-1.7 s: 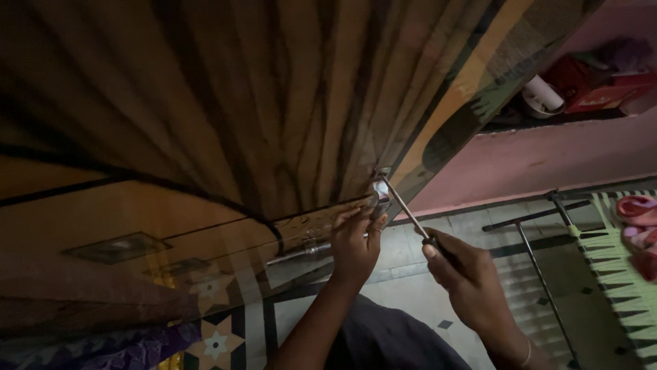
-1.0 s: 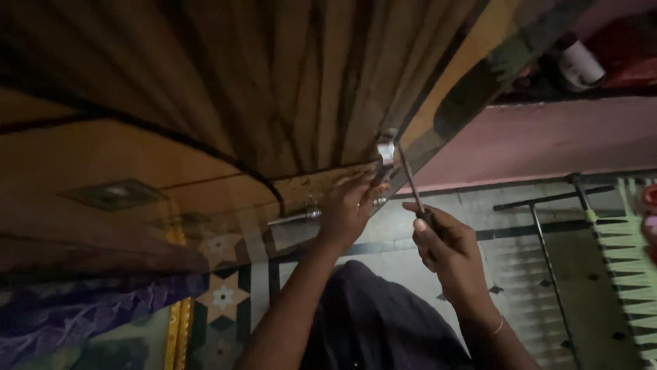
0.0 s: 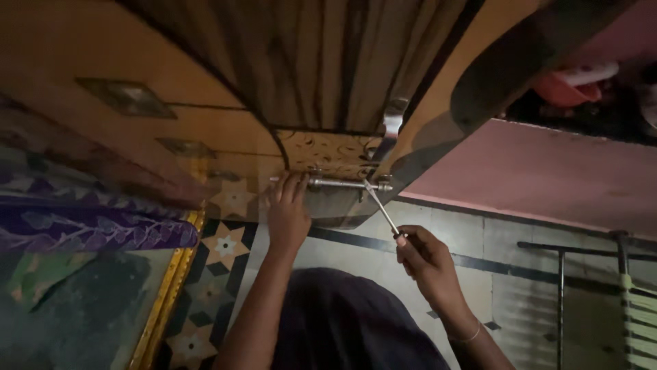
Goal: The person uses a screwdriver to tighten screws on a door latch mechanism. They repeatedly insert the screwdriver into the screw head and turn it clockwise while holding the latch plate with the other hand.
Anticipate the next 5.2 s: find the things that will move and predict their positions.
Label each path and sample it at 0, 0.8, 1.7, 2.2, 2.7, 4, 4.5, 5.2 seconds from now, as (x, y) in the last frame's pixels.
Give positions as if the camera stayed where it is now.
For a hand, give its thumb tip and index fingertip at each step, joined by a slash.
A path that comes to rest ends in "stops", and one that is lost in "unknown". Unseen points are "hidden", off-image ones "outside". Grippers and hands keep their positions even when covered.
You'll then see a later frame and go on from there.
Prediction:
screwdriver with dark handle: (390, 223) (371, 254) (401, 195) (376, 191) (369, 192) stops
left hand: (297, 205)/(305, 177) (286, 210)/(302, 173) (329, 150)/(354, 128) (388, 150)/(377, 137) (397, 147)/(381, 138) stops
right hand: (398, 238)/(394, 235) (366, 281)/(374, 266) (397, 205)/(398, 215) (376, 202)/(376, 194) (371, 205)/(372, 186) (369, 202)/(367, 193) (369, 205)/(368, 189) (368, 204)/(369, 183)

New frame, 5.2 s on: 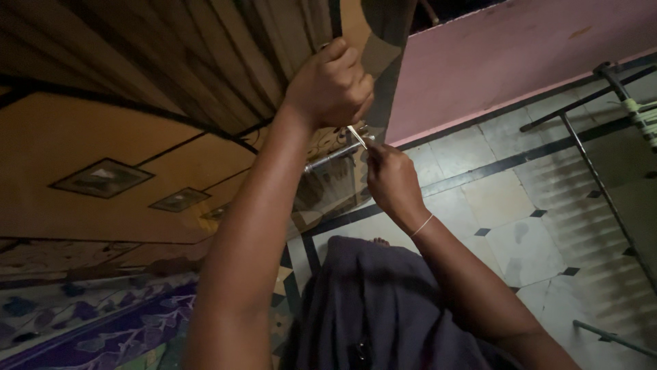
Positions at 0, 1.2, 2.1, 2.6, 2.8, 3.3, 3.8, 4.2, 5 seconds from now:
screwdriver with dark handle: (365, 147) (366, 148) (362, 163) (358, 158) stops
left hand: (369, 89)/(346, 91) (365, 110)/(356, 104) (351, 126)/(360, 126) (329, 148)/(329, 145) (308, 177)/(301, 163) (292, 182)/(300, 168) (293, 181)/(299, 168) (294, 180)/(298, 169) (303, 180)/(300, 165)
right hand: (371, 157)/(363, 139) (368, 154)/(363, 148) (360, 167)/(359, 144) (365, 165)/(358, 177) stops

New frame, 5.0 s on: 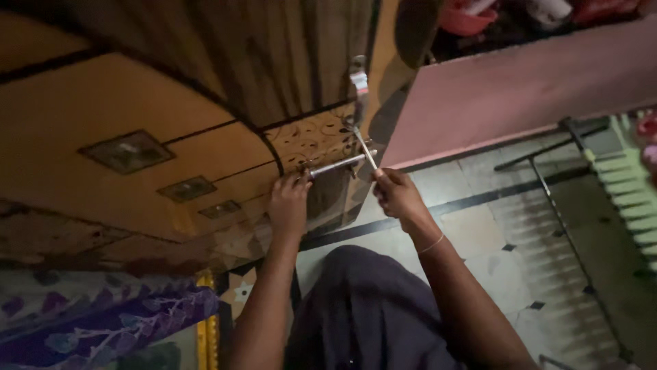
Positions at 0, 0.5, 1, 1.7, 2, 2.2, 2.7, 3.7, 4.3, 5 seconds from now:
screwdriver with dark handle: (373, 164) (379, 158) (372, 158) (380, 160) (383, 158) (379, 159) (350, 178) (389, 165) (383, 161) (389, 161)
right hand: (379, 170)/(369, 182) (380, 160)/(386, 174) (372, 167)/(382, 177) (388, 172)/(391, 173) (385, 169)/(392, 174) (383, 166)/(384, 174) (355, 180)/(351, 190) (397, 172)/(384, 173) (381, 175)/(388, 159) (391, 175)/(391, 163)

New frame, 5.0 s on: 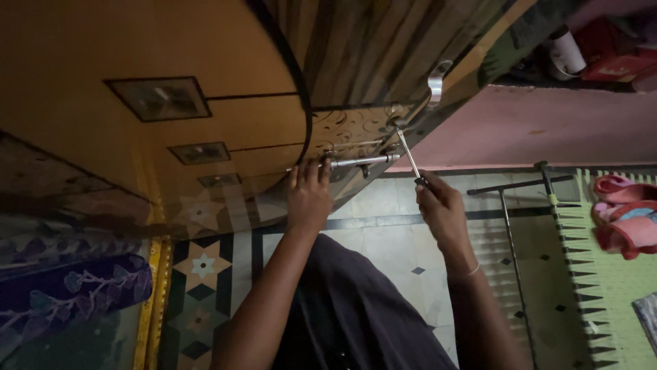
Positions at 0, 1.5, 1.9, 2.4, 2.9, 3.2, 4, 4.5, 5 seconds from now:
left hand: (323, 184)/(325, 160) (321, 183)/(326, 160) (322, 182)/(326, 160) (323, 185)/(324, 161) (322, 186)/(325, 161) (322, 185)/(325, 161) (424, 158)/(426, 173) (411, 149)/(430, 156) (412, 166)/(436, 167)
right hand: (416, 186)/(416, 173) (416, 188)/(419, 167) (416, 187)/(418, 169) (421, 179)/(414, 181) (421, 181)/(417, 168) (417, 179)/(424, 172) (422, 189)/(419, 171) (404, 195)/(415, 177) (424, 185)/(417, 182)

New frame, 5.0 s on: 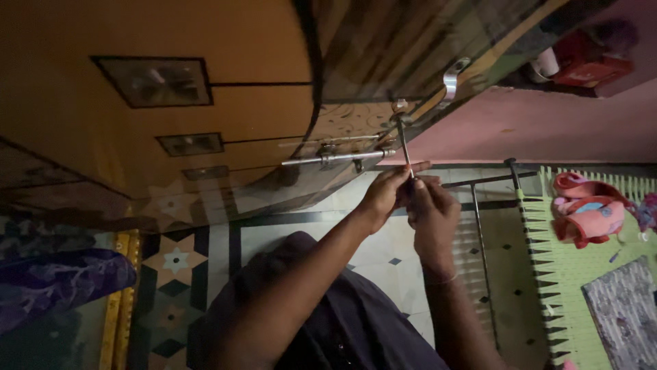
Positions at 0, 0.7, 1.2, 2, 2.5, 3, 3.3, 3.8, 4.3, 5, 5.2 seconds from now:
left hand: (405, 165)/(429, 166) (412, 168)/(418, 166) (407, 170)/(415, 170) (409, 164)/(417, 165) (408, 166)/(419, 162) (406, 163)/(413, 160) (403, 165)/(416, 162) (405, 173)/(415, 165) (406, 170)/(414, 163) (408, 166)/(411, 155) (406, 164)/(408, 153)
right hand: (418, 184)/(410, 180) (410, 190)/(418, 174) (419, 187)/(405, 192) (416, 183)/(406, 194) (417, 189)/(408, 193) (407, 190)/(409, 184) (416, 188)/(405, 191) (406, 187)/(414, 174) (414, 183)/(409, 185) (418, 182)/(407, 186) (405, 188)/(407, 177)

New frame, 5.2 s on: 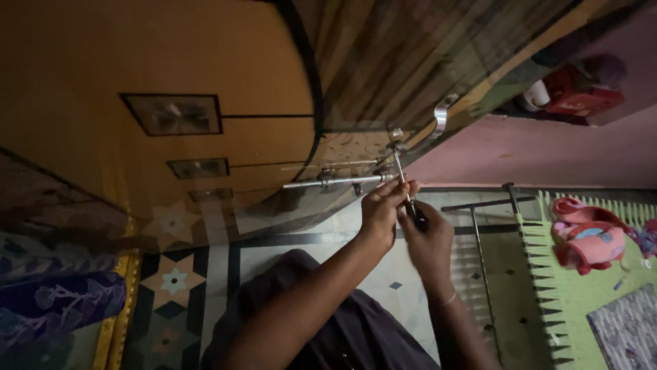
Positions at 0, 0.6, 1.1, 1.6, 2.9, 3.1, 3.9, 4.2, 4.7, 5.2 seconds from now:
left hand: (406, 188)/(407, 177) (406, 188)/(409, 177) (388, 185)/(389, 181) (337, 205)/(345, 180) (327, 205)/(340, 178) (327, 205)/(339, 179) (328, 205)/(338, 180) (327, 205)/(339, 180) (333, 207)/(338, 180) (323, 210)/(340, 180)
right hand: (406, 210)/(408, 200) (425, 208)/(412, 212) (420, 208)/(417, 205) (402, 207)/(410, 197) (406, 213)/(402, 196) (411, 209)/(403, 194) (407, 205)/(398, 191) (410, 205)/(401, 191) (414, 204)/(404, 191) (417, 203)/(404, 192)

